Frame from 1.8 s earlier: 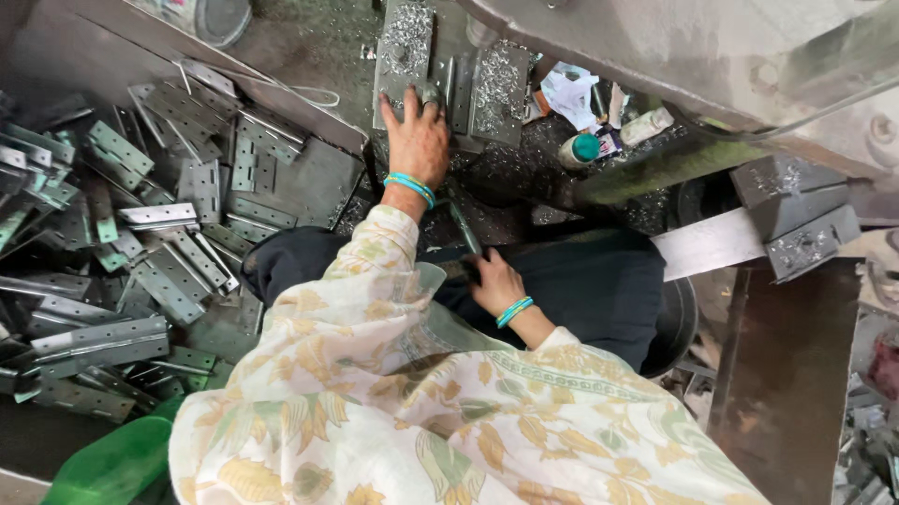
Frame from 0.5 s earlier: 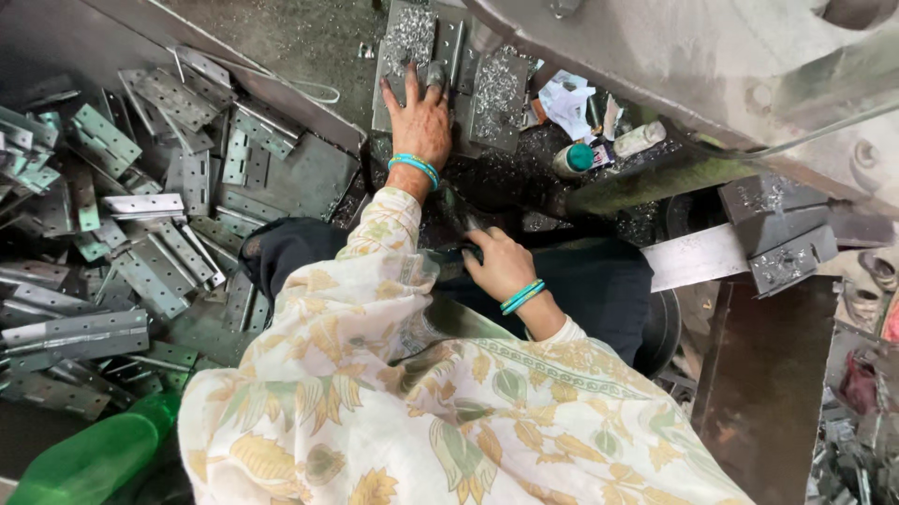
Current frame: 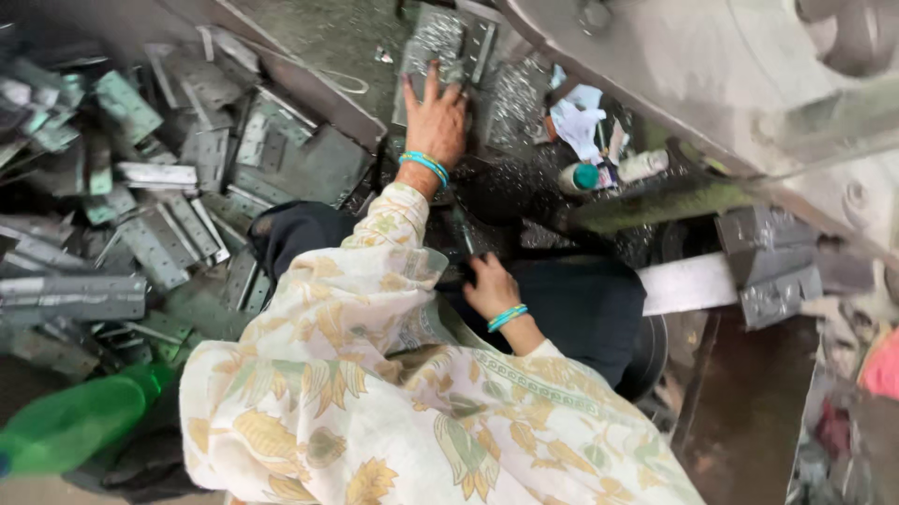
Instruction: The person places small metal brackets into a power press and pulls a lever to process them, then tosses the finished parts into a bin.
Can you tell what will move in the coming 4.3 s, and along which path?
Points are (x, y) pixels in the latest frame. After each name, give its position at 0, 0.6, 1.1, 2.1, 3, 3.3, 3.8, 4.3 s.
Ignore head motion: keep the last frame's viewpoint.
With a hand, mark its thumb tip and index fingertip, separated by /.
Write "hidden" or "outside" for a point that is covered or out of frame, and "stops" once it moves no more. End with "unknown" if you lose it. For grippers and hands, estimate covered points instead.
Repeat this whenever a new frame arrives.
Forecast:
bent metal press lever with black knob: (464, 233) (433, 215) (440, 214) (466, 206) (461, 229) (465, 215) (458, 217) (458, 229)
steel hinge bracket with holes: (478, 53) (188, 210) hidden hidden hidden hidden hidden hidden
steel hinge bracket with holes: hidden hidden (172, 224) (466, 118) (478, 69) (480, 59) stops
left hand: (459, 110)/(464, 84) (227, 224)/(194, 200) (183, 242)/(140, 215) (459, 142)/(453, 121) (465, 115)/(460, 105) (462, 121)/(460, 108) (460, 115)/(459, 103) (459, 114)/(461, 90)
right hand: (465, 280)/(468, 258) (458, 257)/(461, 241) (462, 257)/(465, 241) (462, 251)/(471, 230) (461, 284)/(467, 257) (467, 263)/(474, 246) (459, 263)/(464, 247) (454, 273)/(459, 256)

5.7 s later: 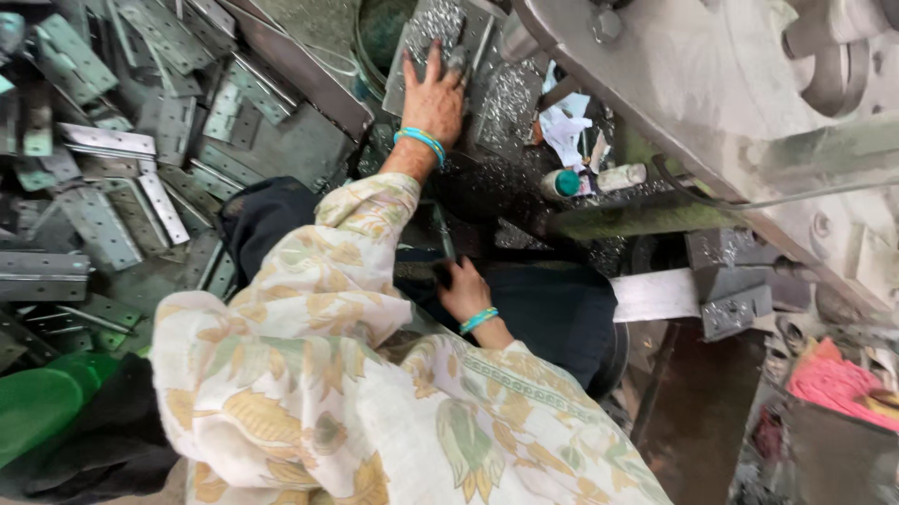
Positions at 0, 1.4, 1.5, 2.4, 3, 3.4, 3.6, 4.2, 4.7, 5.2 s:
bent metal press lever with black knob: (442, 231) (455, 224) (455, 224) (455, 224) (446, 232) (450, 210) (443, 235) (432, 233) (440, 243) (442, 221)
steel hinge bracket with holes: (476, 49) (493, 146) (502, 143) (462, 112) (465, 104) (463, 103) (466, 97) (463, 81) (474, 74) (471, 57)
left hand: (462, 106)/(467, 76) (456, 137)/(463, 123) (467, 129)/(473, 114) (452, 152)/(451, 123) (448, 137)/(450, 119) (449, 136)/(446, 123) (447, 137)/(447, 122) (446, 125)/(447, 108) (452, 110)/(455, 95) (454, 108)/(452, 93)
right hand: (439, 282)/(439, 266) (495, 175)/(508, 157) (508, 165)/(517, 153) (459, 175)/(462, 140) (441, 282)/(448, 256) (449, 257)/(457, 239) (434, 279)/(438, 263) (426, 283)/(431, 268) (434, 292)/(435, 273) (442, 269)/(449, 250)

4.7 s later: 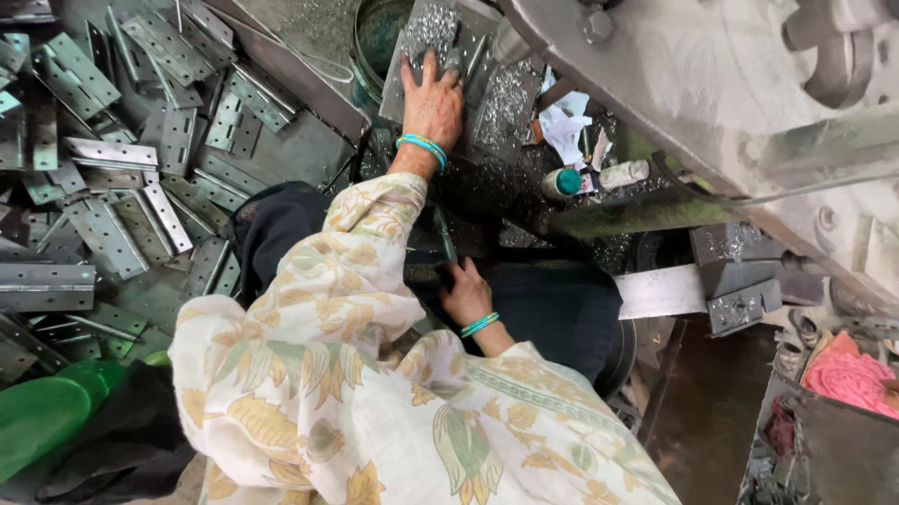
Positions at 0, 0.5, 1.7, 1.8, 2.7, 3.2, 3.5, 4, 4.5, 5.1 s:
bent metal press lever with black knob: (444, 234) (445, 212) (432, 208) (424, 208) (426, 211) (440, 212) (442, 209) (444, 206) (438, 226) (433, 218)
steel hinge bracket with holes: (472, 63) (469, 45) (321, 80) (243, 127) hidden hidden hidden hidden hidden hidden
shiny steel hinge bracket with holes: (164, 219) (164, 219) (164, 219) (164, 219) (148, 212) (434, 117) (445, 101) (454, 96) (465, 66) (460, 60)
left hand: (451, 101)/(453, 85) (453, 98)/(451, 83) (338, 121)/(330, 81) (267, 154)/(242, 113) (154, 232)/(124, 219) (420, 155)/(422, 130) (448, 158)/(454, 131) (439, 133)/(436, 123) (439, 121)/(439, 106) (441, 105)/(439, 98)
right hand: (439, 283)/(440, 265) (446, 260)/(453, 241) (451, 257)/(452, 241) (444, 256)/(445, 240) (440, 257)/(441, 242) (441, 251)/(443, 236) (441, 251)/(446, 234) (441, 255)/(447, 233) (432, 272)/(431, 251) (428, 268)/(430, 249)

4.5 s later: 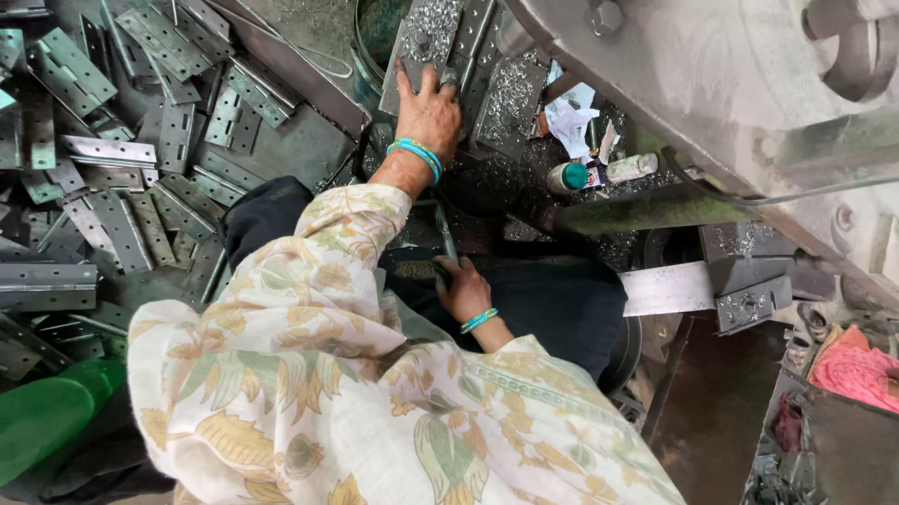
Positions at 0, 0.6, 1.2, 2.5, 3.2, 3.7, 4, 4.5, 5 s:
bent metal press lever with black knob: (444, 231) (438, 223) (447, 236) (446, 228) (442, 237) (449, 211) (450, 208) (452, 222) (452, 222)
shiny steel hinge bracket with holes: (471, 67) (466, 61) (473, 60) (476, 43) (478, 48) (461, 90) (458, 122) (466, 144) (471, 131)
left hand: (444, 124)/(444, 108) (446, 108)/(444, 100) (454, 106)/(453, 90) (458, 101)/(458, 74) (452, 99)/(459, 70) (447, 142)/(442, 126) (441, 162)/(445, 144) (440, 144)/(442, 125) (427, 106)/(432, 68)
right hand: (437, 278)/(436, 257) (433, 274)/(435, 254) (439, 283)/(443, 266) (445, 279)/(447, 263) (437, 288)/(439, 268) (448, 256)/(456, 238) (449, 251)/(453, 235) (467, 219)/(489, 187) (490, 163)/(497, 148)

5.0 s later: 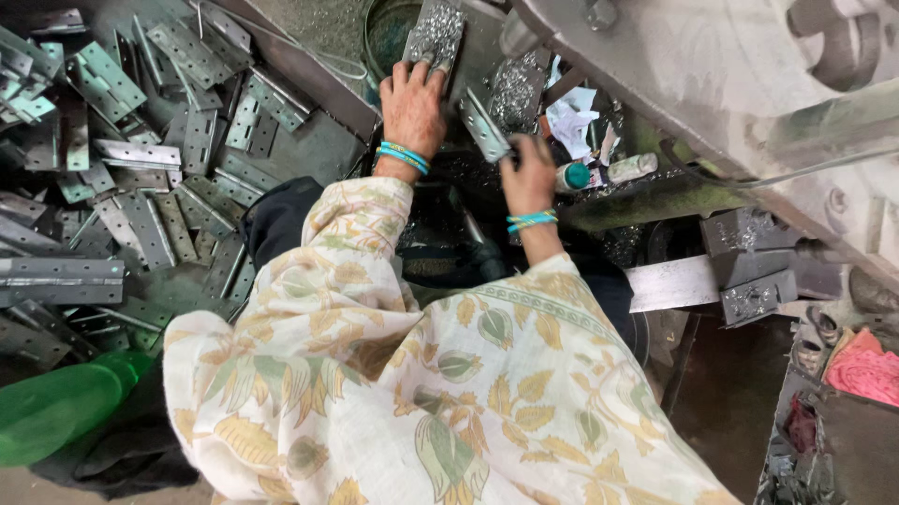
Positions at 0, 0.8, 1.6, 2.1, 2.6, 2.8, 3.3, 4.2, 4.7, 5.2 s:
bent metal press lever with black knob: (466, 217) (459, 209) (454, 217) (446, 224) (445, 224) (449, 224) (446, 228) (446, 206) (421, 202) (421, 202)
shiny steel hinge bracket with holes: (486, 126) (465, 96) (463, 90) (464, 88) (466, 76) (471, 73) (467, 74) (367, 95) (282, 214) (306, 188)
left hand: (442, 103)/(445, 66) (450, 129)/(455, 110) (450, 125)/(449, 104) (446, 128)/(449, 104) (446, 115)/(449, 93) (445, 115)/(450, 91) (446, 106)/(450, 79) (382, 121)/(377, 84) (293, 223)/(274, 181) (317, 219)/(306, 180)
right hand: (506, 157)/(513, 141) (466, 265)/(475, 225) (463, 278)/(458, 253) (455, 278)/(449, 253) (457, 285)/(447, 256) (458, 292)/(451, 259) (458, 292)/(449, 259) (456, 277)/(459, 241) (415, 423)/(390, 385) unknown

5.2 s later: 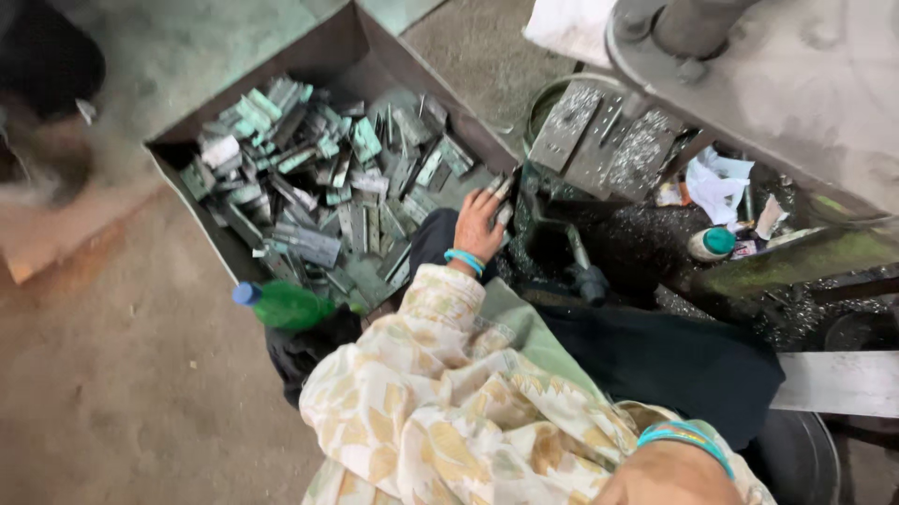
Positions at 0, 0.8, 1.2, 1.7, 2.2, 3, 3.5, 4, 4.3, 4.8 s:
shiny steel hinge bracket with holes: (499, 196) (528, 205) (534, 206) (541, 207) (558, 215) (546, 229) (554, 228) (547, 227) (545, 229) (555, 230)
left hand: (500, 221)/(501, 191) (532, 223)/(534, 199) (532, 226)/(535, 203) (533, 227)/(542, 203) (553, 238)/(561, 215) (535, 246)/(549, 218) (536, 249)/(555, 222) (536, 249)/(550, 225) (535, 253)/(552, 226) (547, 254)/(568, 228)

